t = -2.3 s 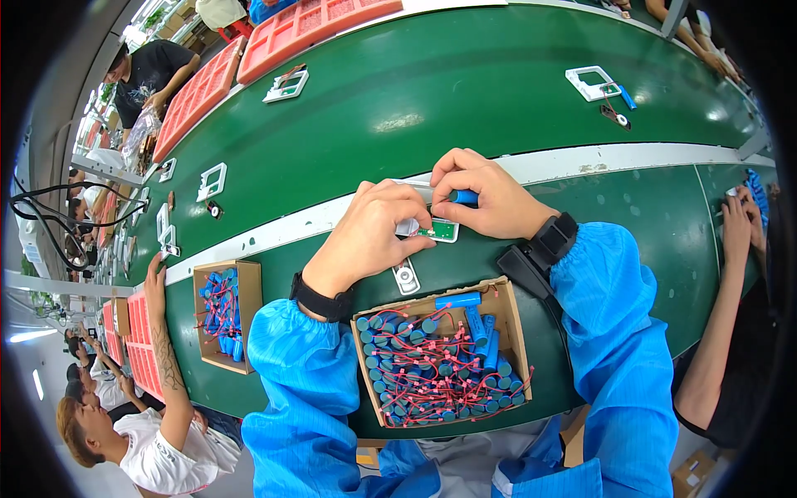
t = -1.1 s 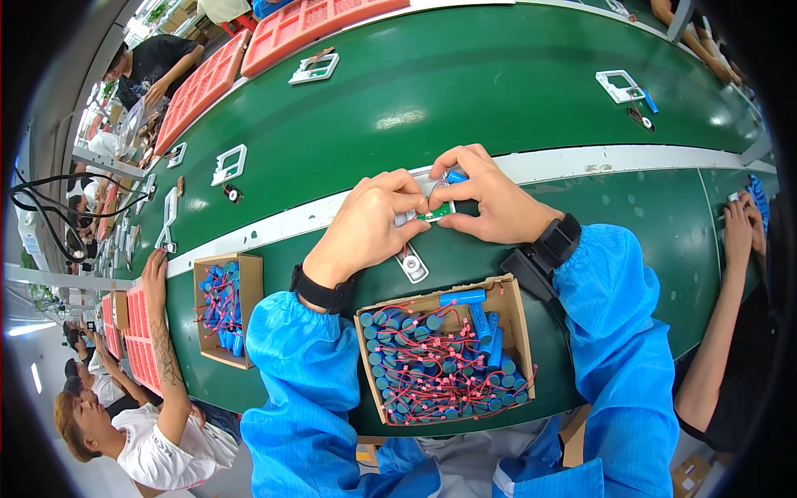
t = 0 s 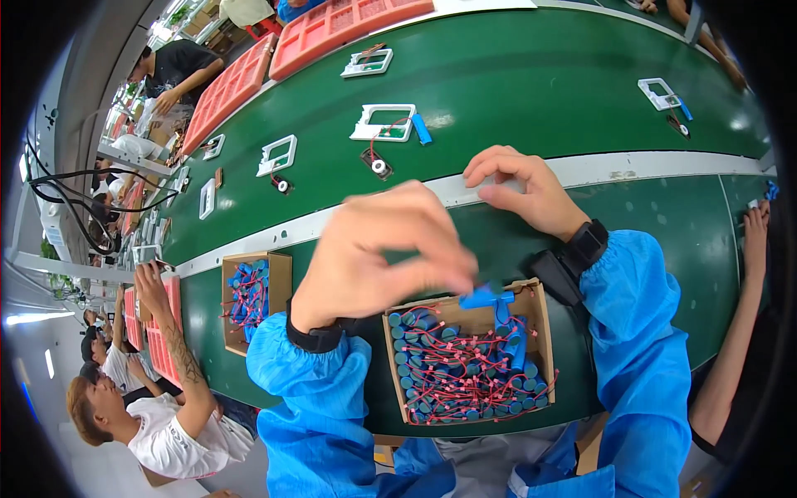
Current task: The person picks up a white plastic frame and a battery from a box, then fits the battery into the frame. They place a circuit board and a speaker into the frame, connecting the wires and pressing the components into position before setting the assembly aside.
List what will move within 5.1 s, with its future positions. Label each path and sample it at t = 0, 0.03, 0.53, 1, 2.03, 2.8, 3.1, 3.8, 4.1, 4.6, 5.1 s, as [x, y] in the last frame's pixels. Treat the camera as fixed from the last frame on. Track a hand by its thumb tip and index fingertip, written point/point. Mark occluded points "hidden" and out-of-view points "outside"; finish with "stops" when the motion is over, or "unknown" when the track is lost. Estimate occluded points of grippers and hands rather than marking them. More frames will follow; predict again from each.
white plastic frame with circuit board and speaker: [276, 156] [276, 156] [276, 156] [352, 128] [476, 227] [479, 221] [477, 221] [473, 219] [471, 224] [466, 213] [464, 219]
blue battery with wire lead: [478, 299] [481, 284] [519, 192] [572, 162] [542, 188] [533, 209] [526, 209] [519, 211] [516, 212] [512, 206] [502, 206]
left hand: [461, 289]/[468, 267] [461, 273]/[469, 252] [350, 133]/[347, 116] [345, 158]/[347, 135] [480, 202]/[471, 197] [476, 252]/[474, 227] [475, 251]/[471, 230] [473, 250]/[467, 230] [471, 254]/[464, 235] [466, 245]/[461, 227] [457, 247]/[461, 232]
right hand: [484, 196]/[472, 185] [483, 193]/[471, 184] [491, 174]/[486, 190] [515, 162]/[514, 170] [493, 194]/[492, 194] [493, 226]/[493, 222] [488, 224]/[487, 220] unknown

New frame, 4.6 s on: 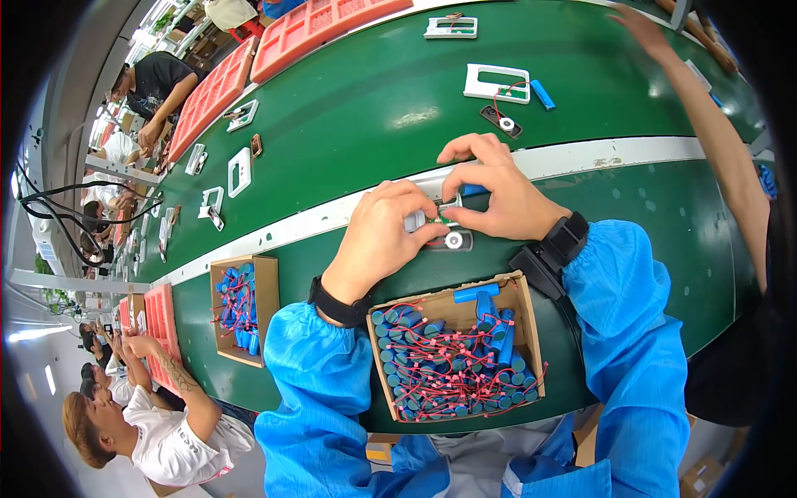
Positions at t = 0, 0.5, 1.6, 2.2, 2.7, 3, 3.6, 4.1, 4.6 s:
white plastic frame with circuit board and speaker: [432, 202] [430, 208] [392, 200] [337, 155] stops
blue battery with wire lead: [473, 189] [464, 192] [450, 198] [371, 164] stops
white plastic frame with circuit board and speaker: [239, 172] [239, 172] [239, 172] [239, 172] [239, 172] [239, 172] [273, 183] [325, 215] [376, 265]
blue battery with wire lead: hidden hidden hidden [451, 317] [430, 212] [446, 187] [445, 191] stops
left hand: [438, 235]/[430, 217] [429, 238]/[432, 222] [389, 222]/[397, 211] [458, 310]/[459, 296] [395, 219]/[402, 209] [349, 202]/[345, 172] [295, 200]/[276, 177] [298, 209]/[297, 186] [357, 254]/[349, 242]
right hand: [452, 217]/[450, 207] [455, 232]/[446, 219] [441, 218]/[432, 198] [449, 211]/[433, 192] [428, 235]/[412, 207] [430, 213]/[420, 208] [420, 198]/[411, 207] [404, 199]/[403, 202] [404, 200]/[405, 206]

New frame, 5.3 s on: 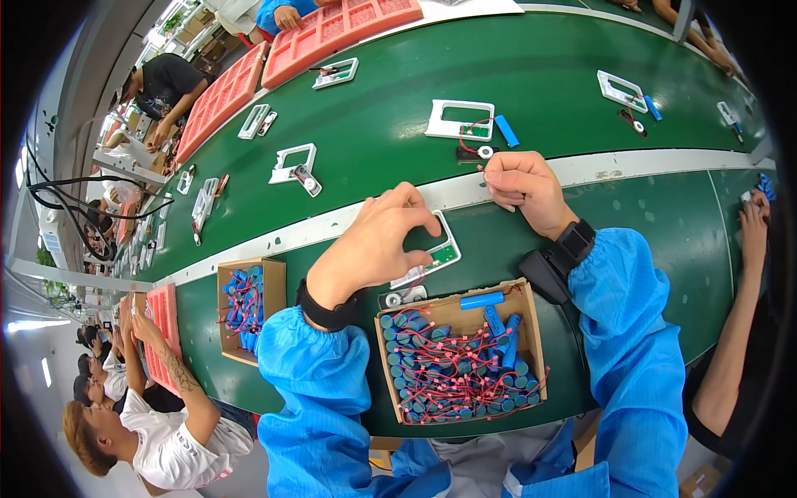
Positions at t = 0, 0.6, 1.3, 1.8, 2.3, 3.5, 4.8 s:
white plastic frame with circuit board and speaker: [426, 250] [419, 250] [419, 250] [419, 250] [396, 249] [371, 244] [588, 192]
blue battery with wire lead: hidden hidden [449, 195] [440, 208] [428, 225] [397, 229] [616, 179]
left hand: [422, 244]/[429, 224] [435, 228]/[441, 216] [408, 223]/[409, 215] [392, 232]/[393, 227] [387, 275]/[380, 257] [365, 271]/[359, 255] [587, 216]/[590, 199]
right hand: [487, 170]/[494, 189] [461, 214]/[472, 231] [429, 206]/[427, 209] [410, 222]/[410, 219] [406, 250]/[402, 243] [381, 249]/[380, 245] [602, 196]/[602, 192]

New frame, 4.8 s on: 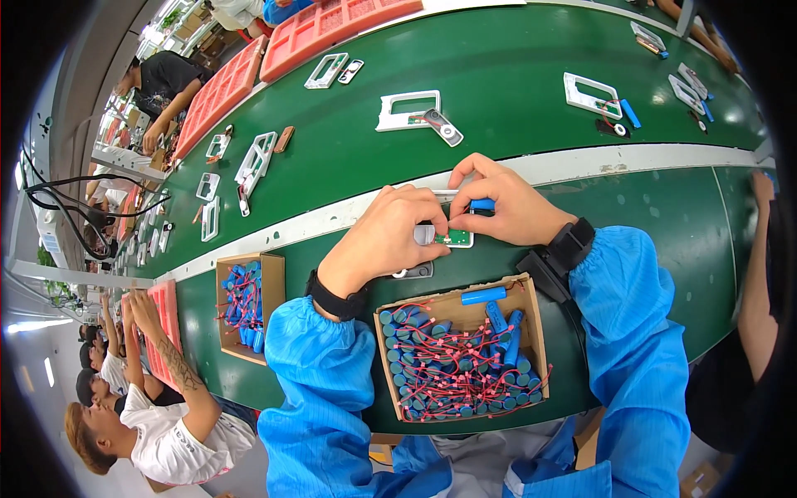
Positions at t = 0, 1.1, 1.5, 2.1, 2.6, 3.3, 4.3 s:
white plastic frame with circuit board and speaker: [446, 222] [535, 221] [562, 222] [440, 206] [430, 182] [377, 157] [377, 157]
blue battery with wire lead: [482, 204] [577, 202] [601, 208] [467, 182] [496, 190] [425, 163] [425, 163]
white plastic frame with circuit board and speaker: [250, 167] [250, 167] [250, 167] [250, 167] [250, 167] [250, 167] [309, 126]
blue battery with wire lead: [483, 295] [483, 295] [483, 295] [483, 295] [483, 295] [483, 295] [465, 207]
right hand: [461, 226]/[460, 222] [548, 225]/[549, 221] [571, 225]/[572, 219] [463, 232]/[455, 222] [471, 210]/[468, 193] [472, 201]/[470, 189] [440, 178]/[434, 186]

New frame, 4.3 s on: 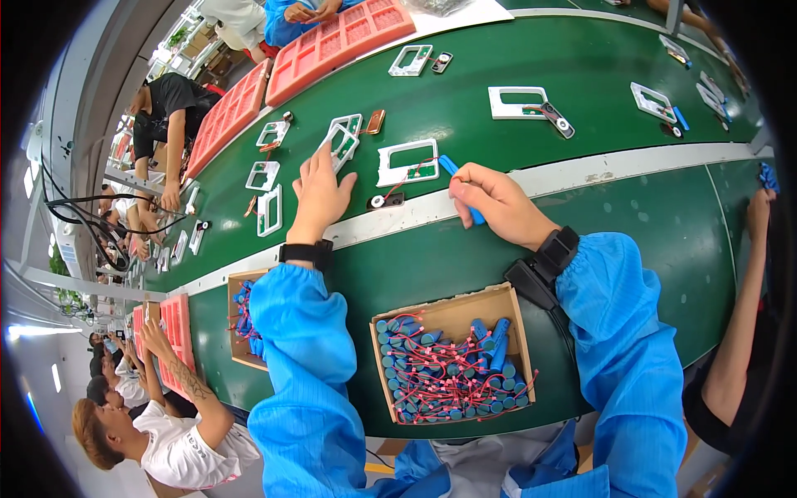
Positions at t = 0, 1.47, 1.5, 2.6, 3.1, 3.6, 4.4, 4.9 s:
white plastic frame with circuit board and speaker: [339, 146] [377, 261] [377, 261] [379, 246] [379, 246] [380, 247] [375, 248] [373, 252]
blue battery with wire lead: [476, 213] [407, 237] [407, 237] [408, 235] [408, 235] [406, 235] [404, 237] [388, 235]
left hand: [352, 173]/[336, 153] [374, 263]/[374, 255] [374, 264]/[373, 255] [372, 269]/[378, 254] [370, 270]/[379, 256] [377, 272]/[377, 257] [372, 271]/[373, 259] [363, 261]/[354, 251]
right hand: [454, 190]/[450, 197] [378, 248]/[388, 250] [379, 249]/[388, 250] [392, 245]/[392, 238] [392, 246]/[392, 241] [390, 247]/[391, 241] [384, 249]/[388, 243] [364, 241]/[369, 242]

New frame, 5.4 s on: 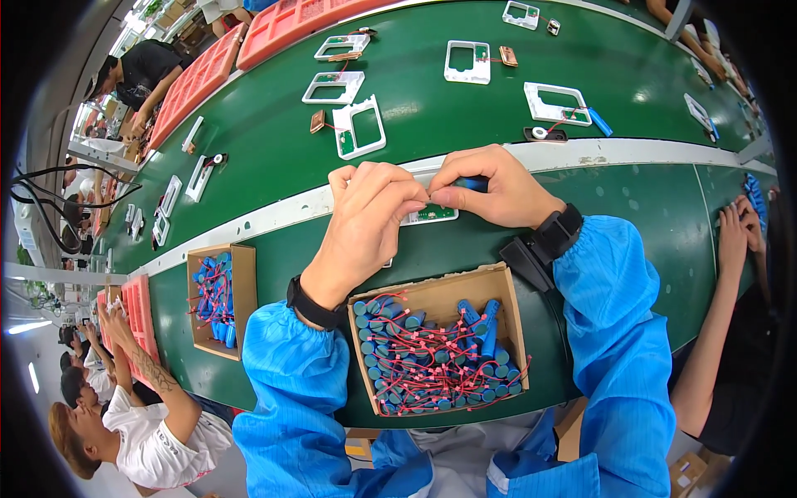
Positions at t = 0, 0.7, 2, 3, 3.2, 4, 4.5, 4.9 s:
blue battery with wire lead: [471, 184] [459, 172] hidden [463, 190] [462, 190] [469, 188] hidden hidden
left hand: [414, 203]/[417, 196] [420, 230]/[422, 210] [419, 228]/[421, 213] [419, 228]/[420, 211] [419, 229]/[419, 211] [421, 211]/[424, 199] [423, 225]/[422, 208] [418, 234]/[415, 210]

